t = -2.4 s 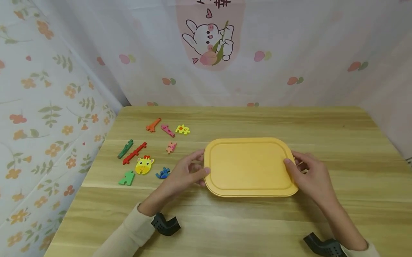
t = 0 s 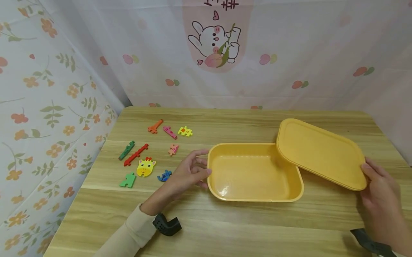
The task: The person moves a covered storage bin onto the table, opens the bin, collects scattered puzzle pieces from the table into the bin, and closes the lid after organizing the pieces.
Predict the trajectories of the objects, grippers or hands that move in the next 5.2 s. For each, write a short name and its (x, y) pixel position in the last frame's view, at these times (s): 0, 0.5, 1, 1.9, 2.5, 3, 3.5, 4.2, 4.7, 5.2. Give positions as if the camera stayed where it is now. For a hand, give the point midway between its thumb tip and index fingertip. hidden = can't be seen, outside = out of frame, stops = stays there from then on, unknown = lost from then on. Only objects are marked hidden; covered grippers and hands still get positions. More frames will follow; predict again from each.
yellow plastic lid: hidden hidden (340, 176) (333, 175) (332, 175) (333, 176) (335, 171) stops
left hand: (212, 162) (212, 161) (212, 161) (213, 162) (213, 162) (213, 163) (211, 162) (213, 163) (213, 162) (204, 157)

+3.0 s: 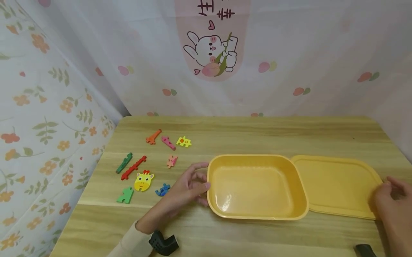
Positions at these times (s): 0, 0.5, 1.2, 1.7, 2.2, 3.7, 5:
light pink puzzle piece: (172, 161) (172, 161) (172, 161) (172, 161) (172, 161) hidden (184, 161)
left hand: (212, 175) (210, 174) (212, 175) (212, 174) (203, 169) (179, 160) (189, 158)

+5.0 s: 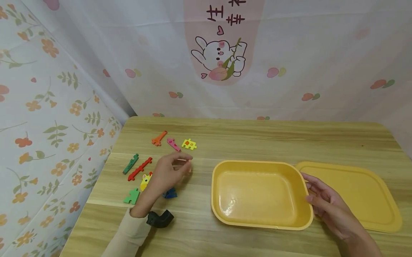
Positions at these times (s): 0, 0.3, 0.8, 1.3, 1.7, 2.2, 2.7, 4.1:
light pink puzzle piece: (189, 166) (193, 169) (203, 173) (210, 177) (215, 179) (222, 182) (224, 184) hidden
left hand: (194, 162) (197, 164) (207, 167) (213, 171) (219, 174) (227, 178) (229, 180) (234, 186)

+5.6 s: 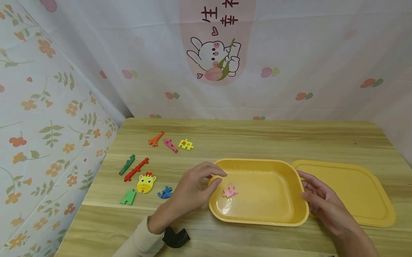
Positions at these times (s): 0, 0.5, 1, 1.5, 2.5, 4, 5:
blue puzzle piece: (165, 193) (165, 193) (165, 193) (165, 193) (168, 193) (177, 179) (192, 173)
left hand: (225, 180) (215, 172) (205, 176) (191, 186) (178, 193) (181, 183) (194, 175)

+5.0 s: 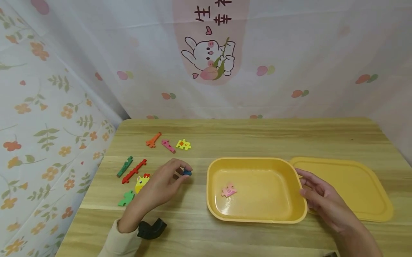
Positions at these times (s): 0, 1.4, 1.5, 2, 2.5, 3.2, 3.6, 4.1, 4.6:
blue puzzle piece: (186, 173) (204, 169) (205, 169) (210, 168) (216, 167) (224, 169) (227, 173) (227, 173) (228, 178)
left hand: (191, 175) (210, 171) (210, 171) (214, 170) (220, 171) (230, 173) (233, 176) (234, 177) (237, 182)

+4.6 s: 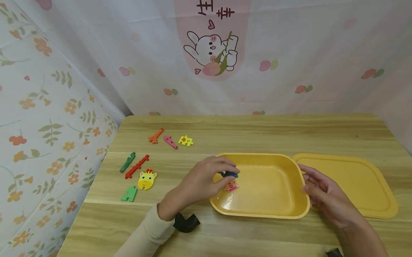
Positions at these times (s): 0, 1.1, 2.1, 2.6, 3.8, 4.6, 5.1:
blue puzzle piece: (230, 174) (247, 177) stops
left hand: (239, 178) (238, 176) (210, 149) (201, 143) (196, 144) (196, 145) (198, 142)

